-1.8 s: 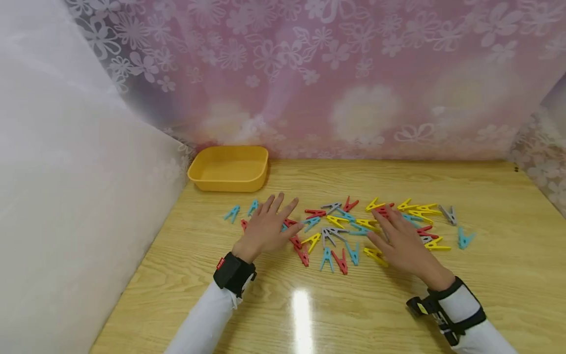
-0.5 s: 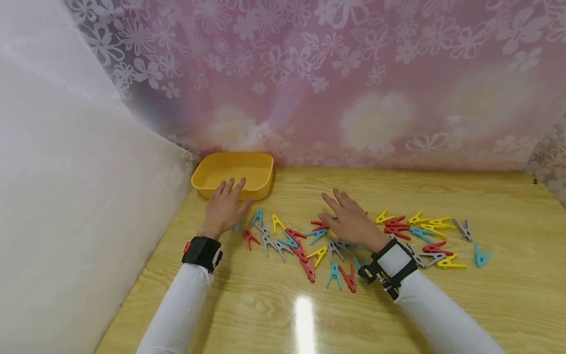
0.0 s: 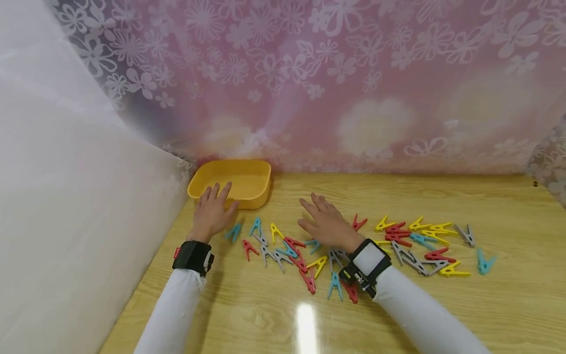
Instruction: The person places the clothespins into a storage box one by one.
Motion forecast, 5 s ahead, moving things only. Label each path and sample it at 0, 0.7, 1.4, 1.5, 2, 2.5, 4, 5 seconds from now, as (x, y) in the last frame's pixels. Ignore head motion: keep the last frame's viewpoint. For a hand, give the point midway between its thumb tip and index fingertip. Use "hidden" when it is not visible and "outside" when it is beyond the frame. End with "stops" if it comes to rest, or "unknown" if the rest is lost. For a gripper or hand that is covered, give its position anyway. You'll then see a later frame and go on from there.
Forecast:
yellow plastic storage box: (230, 183) (230, 184) (246, 184) (251, 184) (276, 184) (306, 186) (329, 186) (334, 190)
left hand: (239, 193) (238, 199) (256, 202) unknown

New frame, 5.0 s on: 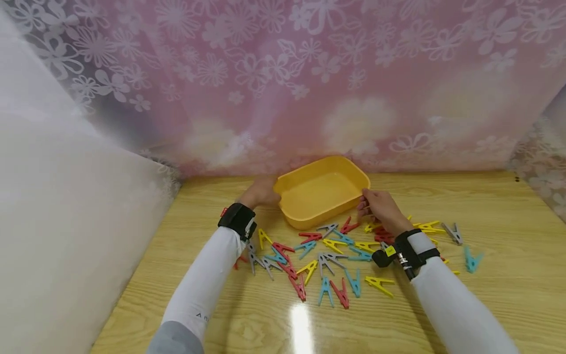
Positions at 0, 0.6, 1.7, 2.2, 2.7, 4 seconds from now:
yellow plastic storage box: (322, 192) (326, 198) (333, 203) stops
left hand: (284, 190) (284, 210) (304, 235) (295, 209) (308, 193) (310, 198)
right hand: (364, 196) (367, 184) (359, 174) (378, 178) (408, 186) (440, 227)

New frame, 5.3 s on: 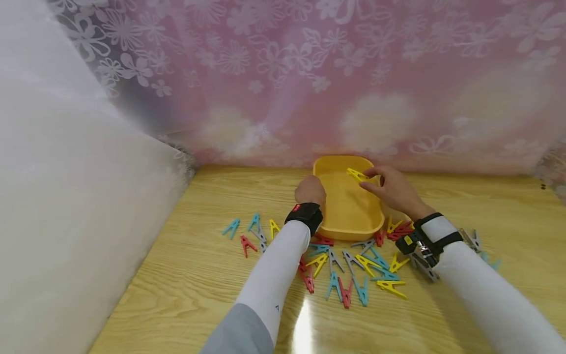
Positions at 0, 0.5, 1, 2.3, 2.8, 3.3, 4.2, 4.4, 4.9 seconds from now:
yellow clothespin: (357, 175) (342, 192) stops
gray clothespin: (473, 240) (473, 240) hidden (472, 235) (459, 222) (403, 180) (352, 199) stops
right hand: (366, 180) (361, 179) (394, 183) (472, 229) (457, 211) (401, 173) (361, 182) (375, 180) (424, 184)

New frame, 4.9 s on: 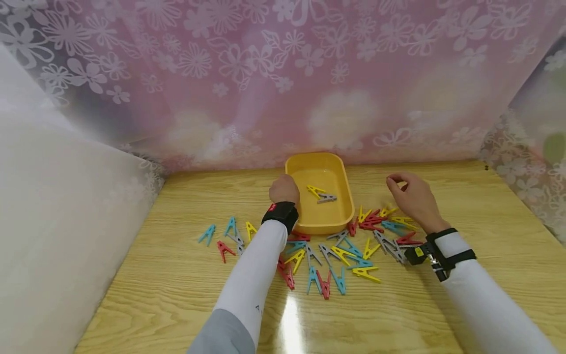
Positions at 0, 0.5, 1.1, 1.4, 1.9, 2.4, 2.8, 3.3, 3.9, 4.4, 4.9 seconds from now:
blue clothespin: (448, 246) (448, 246) (447, 243) (446, 244) (425, 223) (341, 191) (315, 211) stops
yellow clothespin: (403, 222) (403, 222) (403, 222) (403, 222) (403, 222) (403, 222) (403, 222) (403, 222) (403, 222) (402, 221) (402, 206)
right hand: (391, 180) (438, 203) (457, 230) (451, 231) (427, 210) (348, 179) (327, 190) (372, 187) (408, 213) (407, 224) (407, 210)

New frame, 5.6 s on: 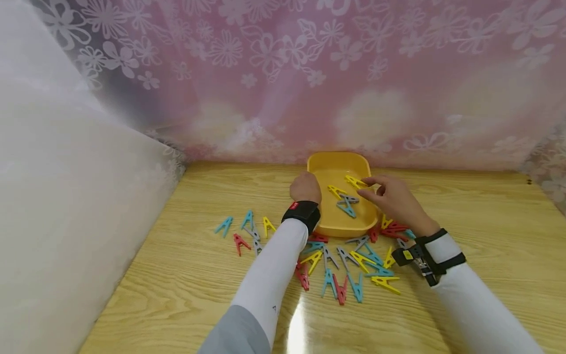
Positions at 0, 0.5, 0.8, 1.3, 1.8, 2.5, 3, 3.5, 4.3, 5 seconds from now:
yellow clothespin: (356, 182) (321, 211) (321, 211) (321, 211) (321, 211) (321, 211) (321, 211) hidden hidden hidden
yellow clothespin: (413, 219) (413, 219) (413, 219) (413, 219) (415, 219) (410, 197) (353, 190) (330, 205) stops
right hand: (363, 188) (375, 187) (402, 198) (424, 211) (418, 216) (416, 202) (363, 188) (382, 186) (436, 224) (425, 234)

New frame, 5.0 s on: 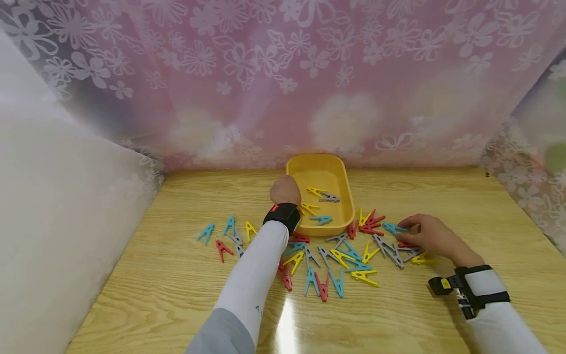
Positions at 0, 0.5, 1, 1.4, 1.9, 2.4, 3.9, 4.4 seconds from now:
blue clothespin: (394, 229) (382, 196) (329, 197) (327, 206) stops
red clothespin: (407, 244) (407, 244) (407, 244) (407, 244) (407, 244) (407, 244) (377, 200) (324, 209)
right hand: (399, 231) (387, 201) (344, 189) (357, 192) (398, 207) (420, 234) (388, 207) (342, 193)

